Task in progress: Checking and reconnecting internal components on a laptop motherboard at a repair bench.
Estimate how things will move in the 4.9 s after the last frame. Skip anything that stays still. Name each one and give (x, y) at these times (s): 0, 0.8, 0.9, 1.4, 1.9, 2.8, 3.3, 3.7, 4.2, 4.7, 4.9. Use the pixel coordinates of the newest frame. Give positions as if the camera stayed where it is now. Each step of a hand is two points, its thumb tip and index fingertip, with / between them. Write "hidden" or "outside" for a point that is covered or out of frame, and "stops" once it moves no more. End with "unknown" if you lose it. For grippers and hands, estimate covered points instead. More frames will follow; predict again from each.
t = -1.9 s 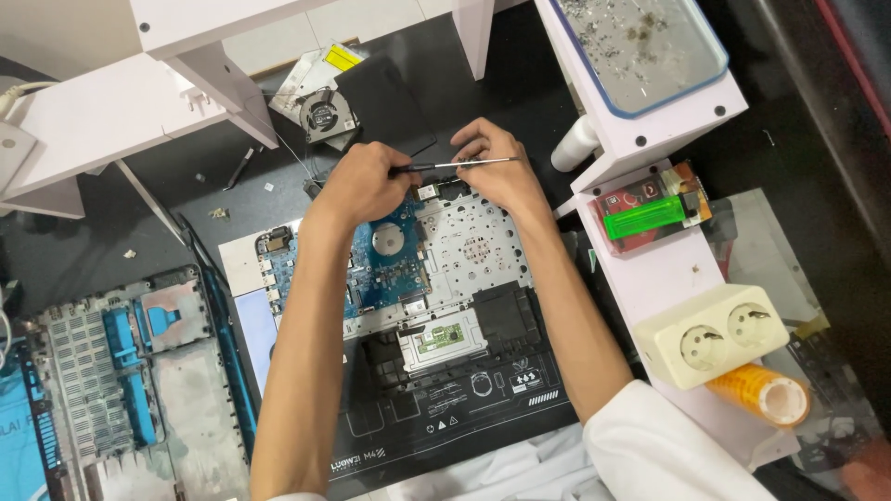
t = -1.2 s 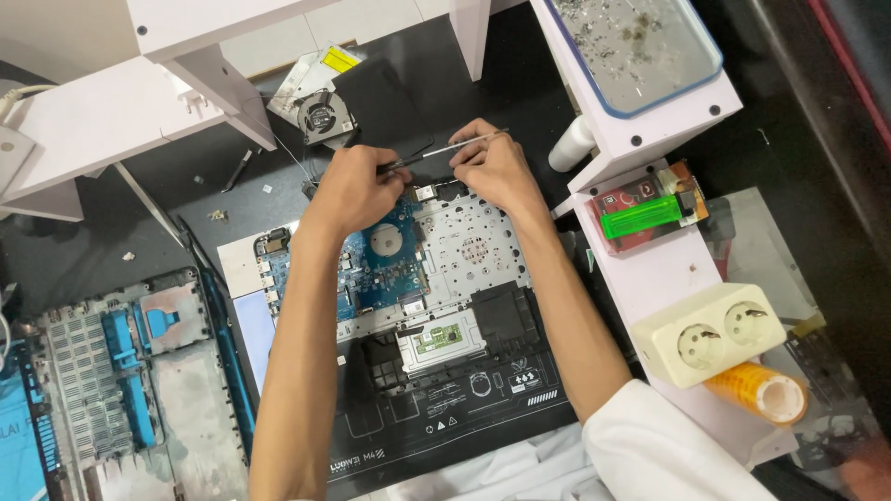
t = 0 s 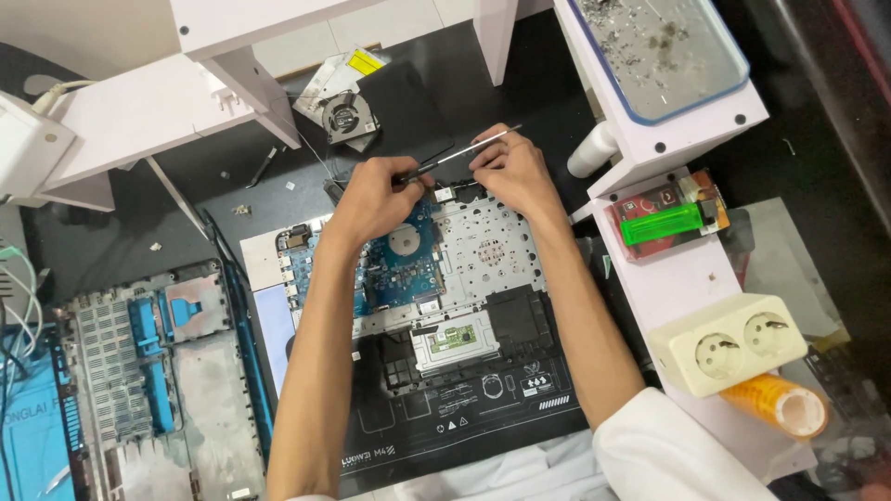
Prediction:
right hand: (480, 173)/(476, 149) (456, 197)/(451, 182) (450, 202)/(444, 188) (449, 203)/(444, 188) (446, 213)/(446, 187) (444, 211)/(448, 187) (445, 209)/(446, 192) (449, 211)/(449, 187) stops

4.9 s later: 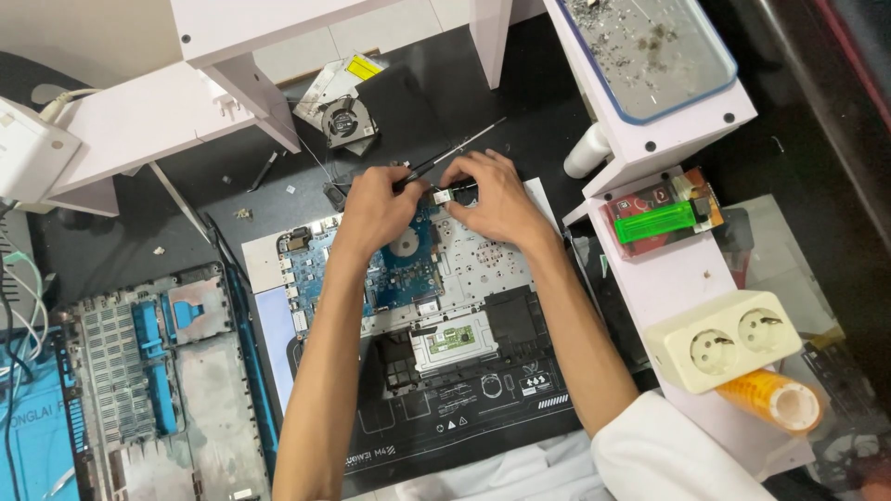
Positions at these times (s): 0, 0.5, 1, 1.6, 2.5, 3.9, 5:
thin precision screwdriver with black handle: (440, 159) (445, 162) (448, 160) (447, 157) (453, 158) (445, 150) (428, 145)
left hand: (419, 182)/(418, 182) (423, 185)/(424, 181) (428, 183)/(428, 180) (429, 177)/(425, 182) (445, 171)/(431, 181) (417, 127)/(411, 188) (393, 139)/(411, 182)
right hand: (450, 206)/(450, 185) (446, 204)/(449, 185) (448, 209)/(456, 188) (447, 209)/(453, 191) (447, 204)/(452, 189) (422, 181)/(452, 193) (443, 192)/(452, 183)

